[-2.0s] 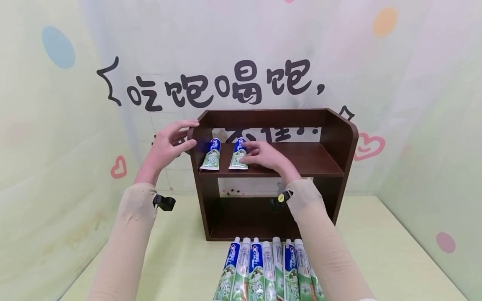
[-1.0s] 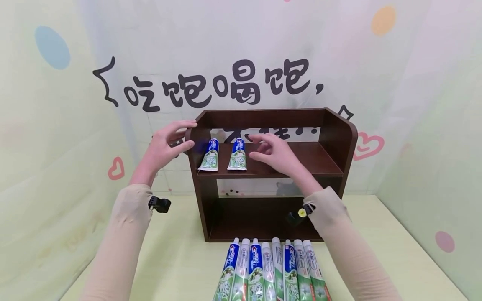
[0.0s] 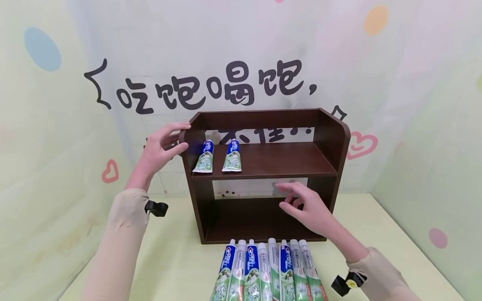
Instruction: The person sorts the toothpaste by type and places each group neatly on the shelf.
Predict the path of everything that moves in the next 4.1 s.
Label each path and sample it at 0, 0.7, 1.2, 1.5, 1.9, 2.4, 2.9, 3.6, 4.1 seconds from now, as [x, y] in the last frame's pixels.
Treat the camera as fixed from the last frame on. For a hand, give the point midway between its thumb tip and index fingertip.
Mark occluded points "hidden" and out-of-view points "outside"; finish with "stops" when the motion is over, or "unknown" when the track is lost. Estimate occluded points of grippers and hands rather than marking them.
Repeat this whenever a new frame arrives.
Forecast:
white and green toothpaste tube: [300, 272] [300, 272] [300, 272] [300, 272] [300, 272] [301, 277] [308, 270] stops
white and green toothpaste tube: [311, 271] [311, 271] [311, 271] [311, 271] [311, 271] [313, 278] [322, 271] stops
right hand: [270, 194] [278, 214] [273, 234] [272, 241] [273, 250] [274, 255] [278, 262] [272, 261] [270, 257]

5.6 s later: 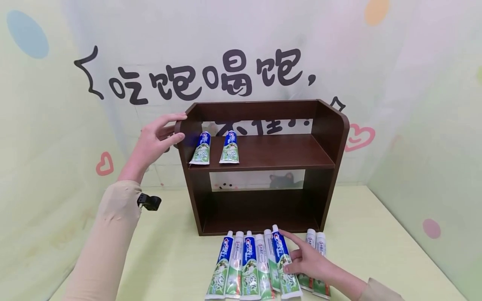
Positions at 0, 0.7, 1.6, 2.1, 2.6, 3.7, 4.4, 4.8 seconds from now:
blue and green Crest toothpaste tube: [285, 263] [287, 244] [286, 224] [286, 211] [283, 195] [273, 164] [268, 145] [265, 135]
right hand: [271, 246] [275, 230] [278, 209] [279, 197] [277, 182] [267, 154] [262, 135] [259, 126]

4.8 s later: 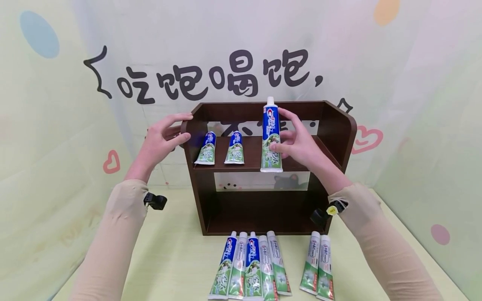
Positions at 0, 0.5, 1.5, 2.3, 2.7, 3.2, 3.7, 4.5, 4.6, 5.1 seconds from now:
blue and green Crest toothpaste tube: [271, 136] [269, 132] [266, 137] [266, 141] [266, 144] [266, 146] stops
right hand: [265, 127] [263, 123] [261, 131] [261, 136] [262, 141] [260, 144] stops

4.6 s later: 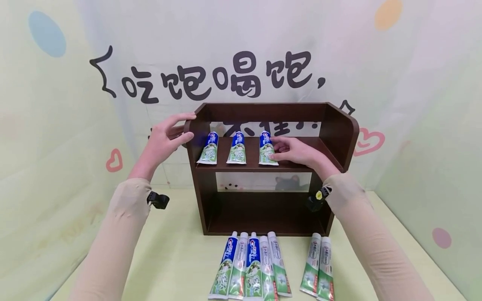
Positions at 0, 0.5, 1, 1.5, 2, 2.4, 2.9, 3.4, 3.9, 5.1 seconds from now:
right hand: [260, 148] [261, 148] [261, 148] [261, 148] [260, 148] [260, 147] [262, 139] [258, 152] [253, 174] [243, 228]

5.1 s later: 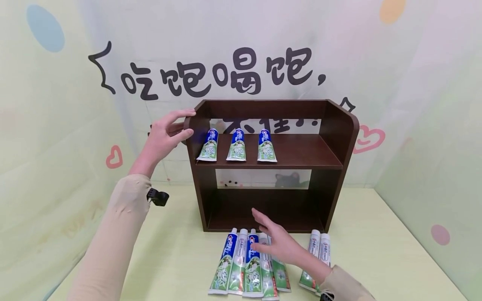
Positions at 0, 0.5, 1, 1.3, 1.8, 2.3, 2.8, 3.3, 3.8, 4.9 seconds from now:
blue and green Crest toothpaste tube: [253, 263] [253, 263] [253, 263] [253, 263] [253, 263] [253, 263] [253, 264] [252, 263] [253, 262] [259, 246]
white and green toothpaste tube: [267, 267] [267, 267] [269, 267] [274, 267] [280, 267] stops
white and green toothpaste tube: [279, 268] [279, 268] [281, 261] [285, 261] [290, 261] stops
right hand: [243, 225] [242, 240] [249, 244] [251, 249] [254, 250] [244, 251] [241, 250] [240, 248] [244, 253] [251, 242]

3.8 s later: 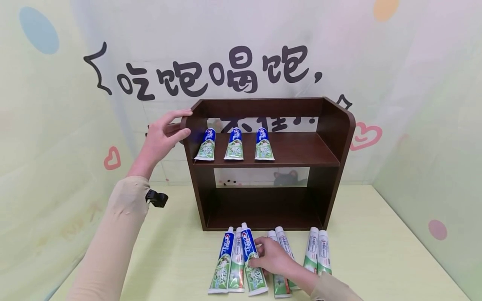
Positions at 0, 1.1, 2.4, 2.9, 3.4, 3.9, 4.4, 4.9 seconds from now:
blue and green Crest toothpaste tube: [252, 260] [258, 244] [278, 198] [289, 166] [293, 144] [294, 130] [290, 132] [290, 133]
right hand: [243, 251] [250, 241] [273, 194] [284, 163] [288, 142] [289, 128] [284, 131] [284, 132]

